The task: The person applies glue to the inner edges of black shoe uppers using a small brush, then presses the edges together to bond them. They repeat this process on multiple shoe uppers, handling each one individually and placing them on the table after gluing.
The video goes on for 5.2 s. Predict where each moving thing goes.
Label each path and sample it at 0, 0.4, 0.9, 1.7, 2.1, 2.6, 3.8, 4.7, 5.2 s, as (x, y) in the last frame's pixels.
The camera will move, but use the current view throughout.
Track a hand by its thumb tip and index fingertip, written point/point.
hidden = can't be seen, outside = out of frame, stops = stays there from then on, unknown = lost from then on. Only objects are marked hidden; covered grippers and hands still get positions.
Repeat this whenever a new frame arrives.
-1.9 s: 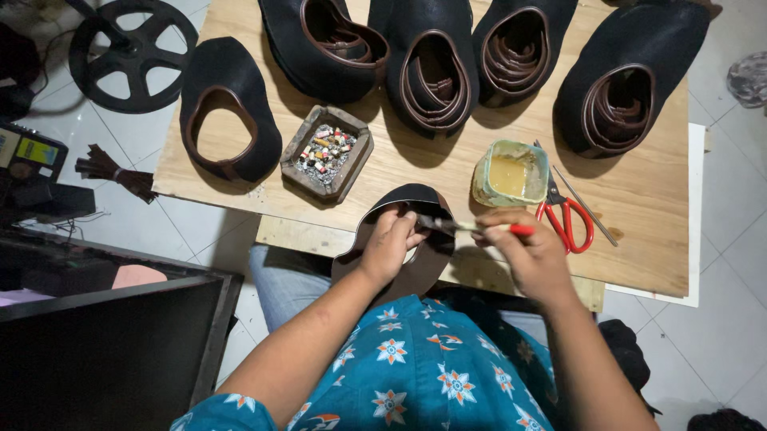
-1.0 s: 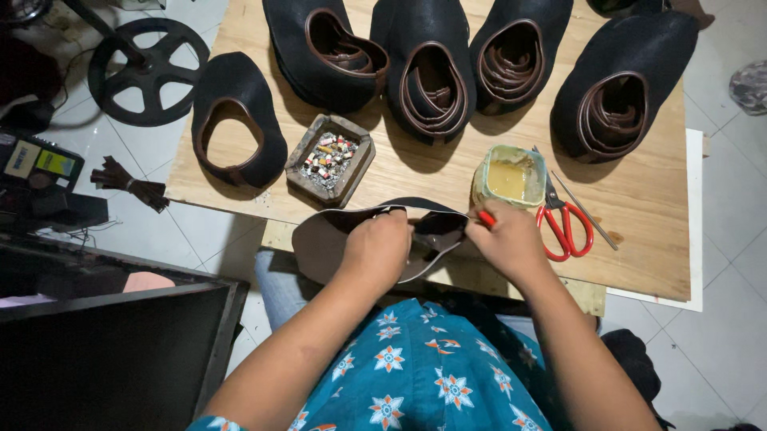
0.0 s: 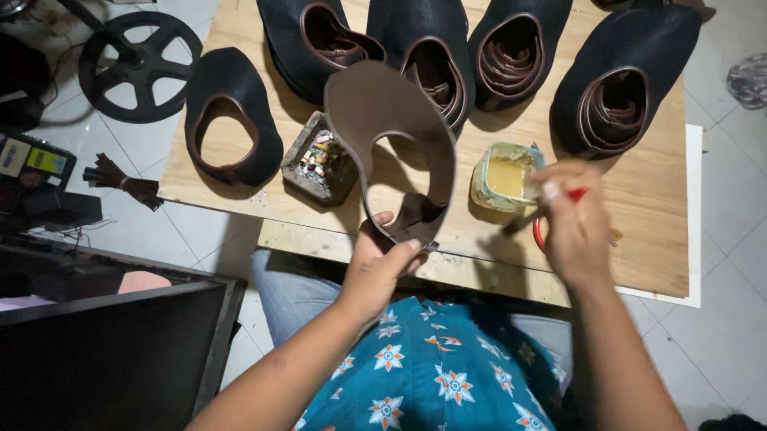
small glue brush with red-tipped handle: (545, 211) (558, 166) (520, 172) (434, 227) (467, 214) (470, 225) (445, 223) (451, 249) (527, 181)
black shoe upper with brown lining: (393, 156) (376, 161) (385, 163) (409, 163) (410, 162) (437, 176) (432, 174) (454, 188) (427, 154)
left hand: (412, 244)/(394, 215) (410, 258)/(396, 222) (417, 253)/(402, 218) (414, 254)/(397, 218) (410, 249)/(395, 217) (412, 237)/(393, 220) (397, 238)/(376, 206) (408, 241)/(376, 197) (403, 218)/(366, 181)
right hand: (554, 188)/(547, 184) (570, 136)/(552, 148) (514, 170)/(517, 159) (428, 232)/(429, 222) (462, 214)/(463, 209) (463, 212)/(466, 208) (442, 229)/(442, 217) (447, 252)/(451, 250) (515, 181)/(526, 177)

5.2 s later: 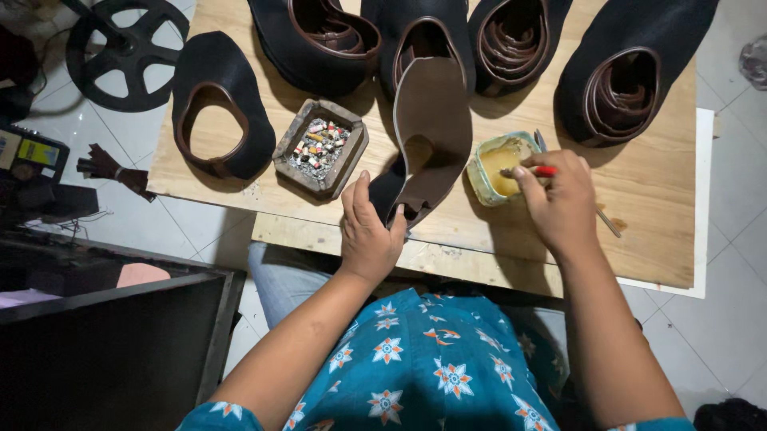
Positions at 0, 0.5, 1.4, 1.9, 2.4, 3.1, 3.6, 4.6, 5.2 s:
small glue brush with red-tipped handle: (529, 171) (497, 214) (432, 228) (413, 233) (431, 239) (431, 235) (552, 206) (422, 249) (427, 247)
black shoe upper with brown lining: (425, 144) (428, 140) (413, 146) (420, 152) (425, 149) (432, 157) (422, 156) (410, 142) (416, 161)
left hand: (400, 210)/(362, 173) (394, 198)/(364, 163) (385, 205)/(367, 181) (376, 203)/(379, 191) (391, 212)/(383, 195) (392, 212)/(381, 194) (385, 205)/(383, 195) (379, 211)/(388, 202) (353, 202)/(393, 209)
right hand: (516, 171)/(527, 167) (495, 218)/(494, 208) (431, 231)/(431, 223) (407, 243)/(404, 229) (429, 249)/(429, 237) (425, 243)/(427, 234) (547, 204)/(548, 202) (420, 261)/(422, 246) (432, 264)/(434, 247)

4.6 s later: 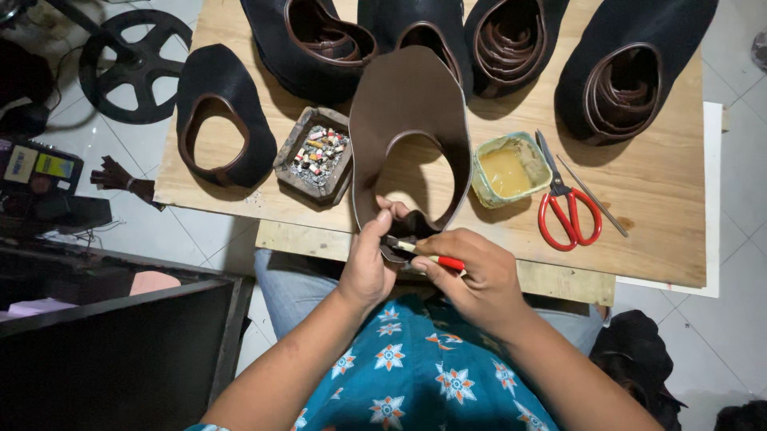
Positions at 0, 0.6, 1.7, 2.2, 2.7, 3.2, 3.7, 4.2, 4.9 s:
small glue brush with red-tipped handle: (423, 253) (429, 251) (446, 238) (449, 243) (441, 246) (436, 258) (460, 247) (496, 245) (486, 217)
black shoe upper with brown lining: (410, 146) (416, 165) (372, 174) (356, 211) (349, 231) (347, 233) (350, 237) (347, 235) (390, 208)
left hand: (381, 215)/(390, 206) (353, 207)/(394, 213) (415, 281)/(401, 270) (415, 239)/(404, 231) (399, 217)/(399, 212) (395, 221)/(393, 233) (396, 226)/(397, 230) (392, 224)/(386, 245) (363, 220)/(365, 208)
right hand: (421, 264)/(423, 250) (433, 268)/(435, 250) (442, 247)/(442, 234) (443, 253)/(442, 241) (443, 251)/(442, 244) (437, 259)/(439, 252) (449, 251)/(452, 247) (480, 250)/(471, 235) (465, 222)/(470, 217)

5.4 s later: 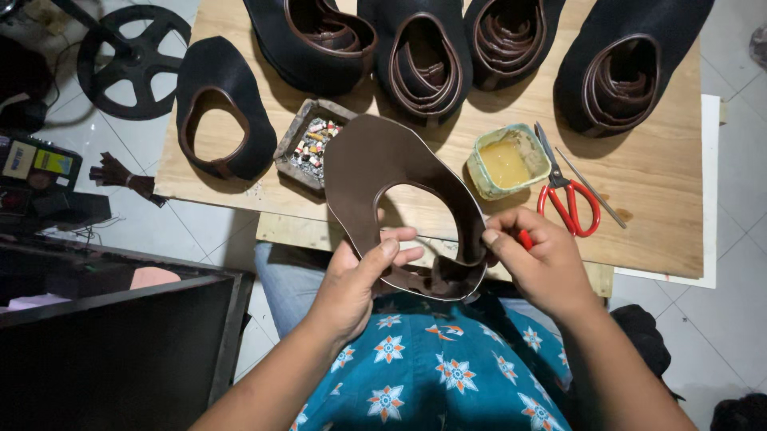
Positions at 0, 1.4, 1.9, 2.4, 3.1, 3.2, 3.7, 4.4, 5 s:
small glue brush with red-tipped handle: (524, 238) hidden outside (568, 199) (588, 260) (547, 257) (490, 227) (473, 224) (499, 184)
black shoe upper with brown lining: (403, 204) hidden outside outside outside outside outside hidden hidden
black shoe upper with brown lining: (224, 109) (224, 109) (224, 109) (224, 109) (197, 139) (181, 171) (365, 286) (366, 252) (388, 226)
left hand: (387, 240)/(387, 214) (413, 221)/(399, 216) (414, 224)/(398, 220) (405, 214)/(398, 209) (225, 215)/(208, 206) (230, 214)/(230, 204) (363, 228)/(366, 240) (450, 235)/(438, 229) (418, 210)/(414, 204)

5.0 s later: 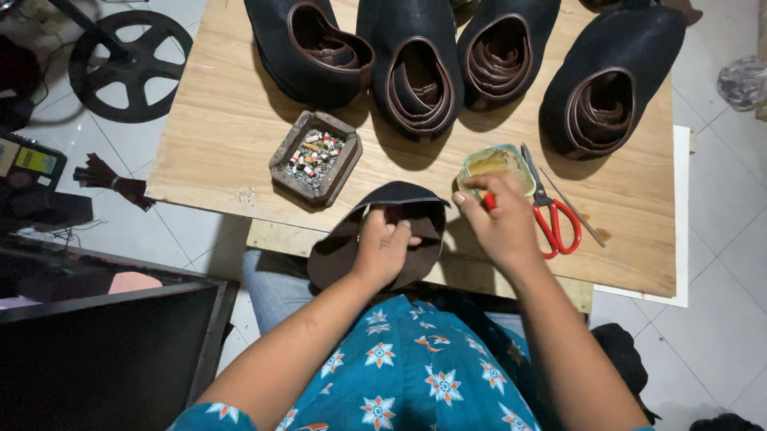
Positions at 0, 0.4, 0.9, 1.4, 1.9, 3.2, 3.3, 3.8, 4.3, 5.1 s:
small glue brush with red-tipped handle: (487, 200) (542, 167) (557, 181) (452, 218) (443, 201) (507, 182) (529, 177) (425, 210) (422, 203) (431, 209)
left hand: (407, 223)/(404, 216) (399, 219)/(393, 205) (395, 215)/(389, 193) (398, 218)/(393, 208) (399, 219)/(398, 207) (401, 225)/(401, 211) (401, 223)/(401, 208) stops
right hand: (464, 195)/(472, 186) (545, 167)/(544, 157) (556, 187)/(557, 176) (456, 229)/(453, 217) (445, 206)/(446, 197) (507, 179)/(514, 171) (526, 173)/(533, 171) (428, 219)/(429, 207) (425, 210)/(426, 200) (437, 215)/(439, 205)

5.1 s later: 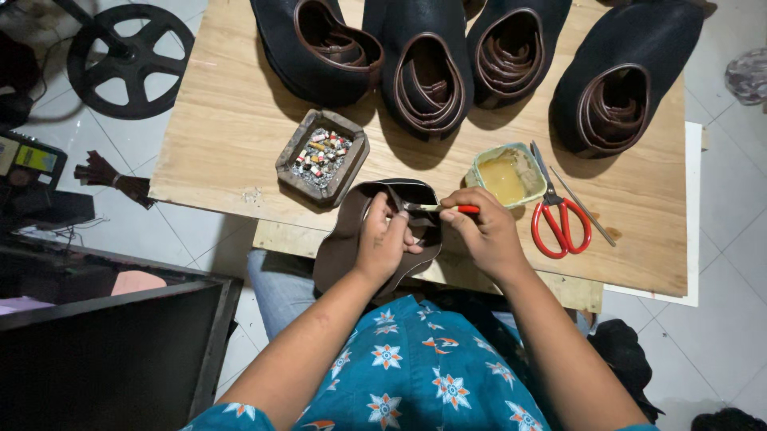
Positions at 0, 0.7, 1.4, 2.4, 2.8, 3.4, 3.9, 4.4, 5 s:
small glue brush with red-tipped handle: (440, 208) (454, 217) (465, 217) (448, 223) (450, 208) (429, 210) (437, 207) (434, 212) (458, 224)
left hand: (406, 213)/(403, 204) (393, 211)/(395, 213) (393, 212)/(393, 210) (395, 210)/(395, 211) (394, 209)/(391, 212) (399, 212)/(399, 196) (400, 214)/(399, 195) (401, 215)/(401, 196) (401, 219)/(392, 192)
right hand: (446, 215)/(448, 205) (456, 223)/(460, 213) (486, 207)/(483, 207) (444, 220)/(456, 213) (460, 211)/(462, 202) (428, 220)/(427, 204) (434, 218)/(434, 204) (440, 217)/(442, 207) (463, 220)/(468, 211)

